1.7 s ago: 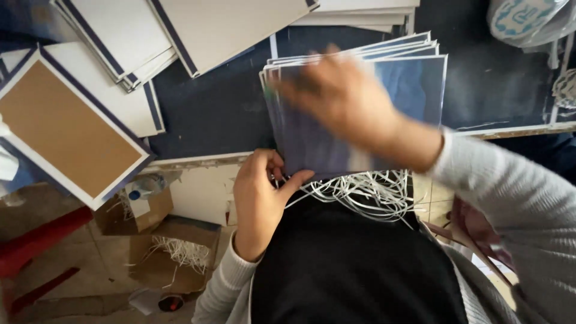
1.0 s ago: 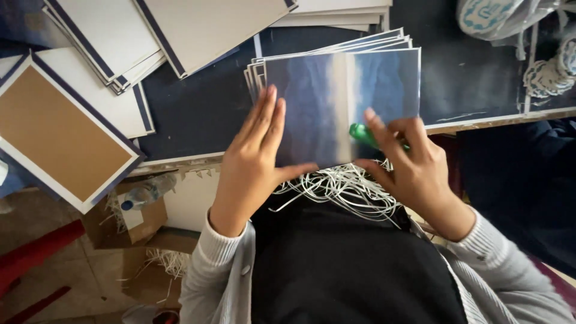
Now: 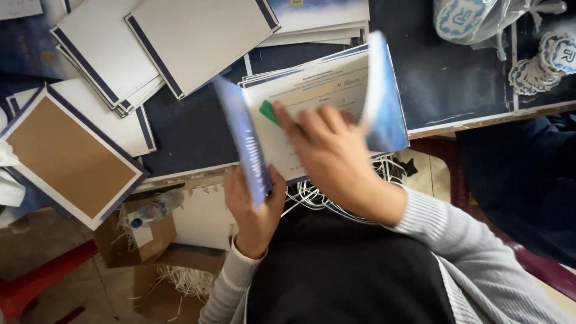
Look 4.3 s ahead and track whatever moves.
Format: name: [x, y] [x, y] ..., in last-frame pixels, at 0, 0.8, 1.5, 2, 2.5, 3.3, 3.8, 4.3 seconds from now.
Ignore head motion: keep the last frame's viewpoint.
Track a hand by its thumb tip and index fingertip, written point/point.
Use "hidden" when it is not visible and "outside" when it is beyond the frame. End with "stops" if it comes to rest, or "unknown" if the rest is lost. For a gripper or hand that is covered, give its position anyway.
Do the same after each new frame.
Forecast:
green plastic marker: [272, 112] [402, 116] outside hidden hidden [333, 187] [277, 192] [321, 236]
blue and white gatefold invitation card: [315, 115] [343, 111] [320, 113] [322, 109] [322, 109] hidden hidden hidden
blue and white gatefold invitation card: [202, 36] [202, 36] [202, 36] [202, 36] [202, 36] [167, 39] [216, 63] [330, 117]
blue cover board with brown cardboard back: [317, 7] [317, 7] [317, 7] outside [307, 6] [301, 120] [254, 157] [254, 157]
left hand: [270, 166]/[252, 159] [272, 160]/[270, 140] [352, 186]/[347, 126] [351, 183]/[343, 123] [195, 85]/[157, 79] [172, 99]/[181, 103] [262, 142]/[252, 151] [298, 247]/[288, 166]
right hand: [301, 140]/[284, 103] [428, 134]/[411, 121] [336, 9]/[342, 6] outside outside [314, 166]/[310, 143] [277, 144]/[282, 147] [265, 239]/[278, 222]

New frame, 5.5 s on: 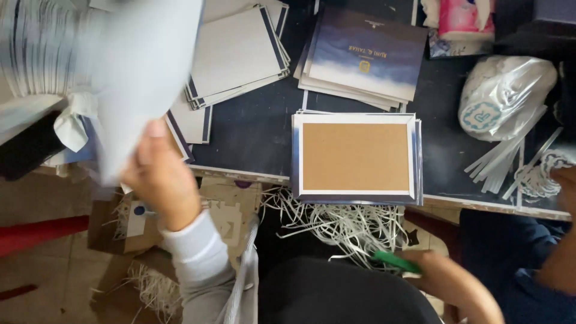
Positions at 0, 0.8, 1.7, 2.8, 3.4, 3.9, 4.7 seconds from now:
green plastic marker: [398, 262] hidden [426, 172] [419, 172] [417, 168] [413, 160] [464, 162]
blue and white gatefold invitation card: [140, 76] hidden [359, 149] [353, 151] stops
left hand: [143, 138]/[121, 119] [283, 123]/[285, 112] [300, 155]/[293, 163] [301, 140]/[294, 153] [299, 138]/[293, 150] [301, 146]/[293, 155] [300, 143]/[291, 155]

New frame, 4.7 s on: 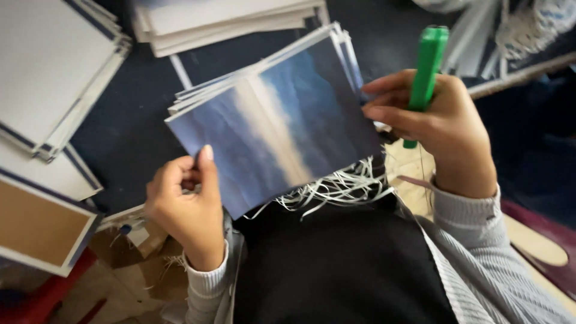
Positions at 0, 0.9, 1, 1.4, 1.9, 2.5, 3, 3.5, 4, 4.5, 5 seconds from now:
green plastic marker: [426, 79] [389, 98] [391, 99] [400, 94] [395, 94] [360, 147] [310, 22] [182, 110] [289, 222] [338, 119] [215, 121]
blue and white gatefold invitation card: [273, 128] [276, 136] [276, 138] [273, 142] [271, 140] [271, 132] [263, 145] [262, 146] [254, 172] [254, 157] [273, 142]
left hand: [203, 148]/[201, 170] [198, 151]/[200, 166] [203, 154]/[198, 168] [237, 169]/[197, 175] [232, 166]/[194, 171] [236, 169]/[185, 169] [208, 171]/[192, 169] [251, 207]/[216, 197] [274, 216]/[195, 157] [224, 206]/[212, 213] [237, 200]/[194, 199]
right hand: [366, 114]/[365, 92] [362, 142]/[368, 127] [362, 141]/[368, 127] [360, 132]/[374, 122] [360, 130]/[375, 122] [367, 137]/[370, 137] [319, 28]/[329, 44] [179, 116]/[141, 116] [302, 212]/[274, 214] [349, 136]/[369, 94] [242, 147]/[219, 114]

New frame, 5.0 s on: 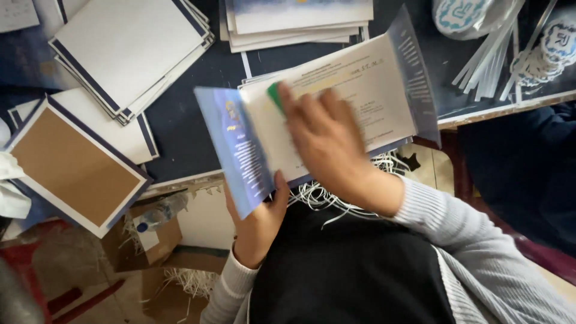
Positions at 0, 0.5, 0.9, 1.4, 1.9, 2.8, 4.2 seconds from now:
green plastic marker: [278, 95] [405, 67] [515, 43] [300, 121] [304, 117] [393, 122] [306, 162]
blue and white gatefold invitation card: [328, 106] [344, 105] [355, 104] [331, 111] [319, 70] stops
blue and white gatefold invitation card: [128, 45] [128, 45] [128, 45] [128, 45] [128, 45] [128, 45] [356, 39]
blue cover board with brown cardboard back: [301, 11] [301, 11] [301, 11] [301, 11] outside [319, 136] [311, 187]
left hand: [279, 171]/[246, 161] [313, 194]/[273, 137] [298, 141]/[287, 114] [281, 15]/[266, 7] [268, 3]/outside [289, 190]/[280, 137] [296, 134]/[293, 97]
right hand: [293, 123]/[283, 88] [341, 142]/[337, 135] [512, 67]/[503, 71] [321, 127]/[304, 113] [323, 124]/[306, 109] [378, 124]/[386, 111] [315, 140]/[327, 142]

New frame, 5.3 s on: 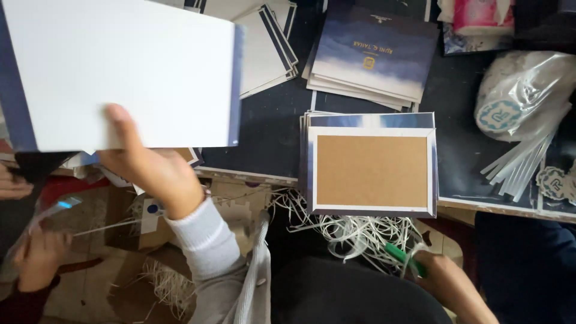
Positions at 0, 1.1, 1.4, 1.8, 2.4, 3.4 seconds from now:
green plastic marker: [404, 259] [533, 196] [524, 234] [469, 226] [457, 198] [446, 184]
blue and white gatefold invitation card: [121, 74] [392, 226] [572, 269] [547, 259] [372, 172] [373, 153]
blue cover board with brown cardboard back: [372, 172] [372, 172] [370, 165] [355, 162] stops
thin white tape backing strip: [412, 257] [524, 228] [509, 257] [478, 243] [458, 183] [446, 169]
left hand: [124, 110]/[86, 103] [318, 132]/[349, 118] [379, 189]/[391, 164] [349, 171]/[374, 166] [314, 172]/[302, 178] [312, 157]/[303, 166]
right hand: [415, 279]/[413, 270] [494, 221]/[501, 191] outside [523, 208]/[530, 183] [424, 184]/[439, 174] [424, 171]/[435, 160]

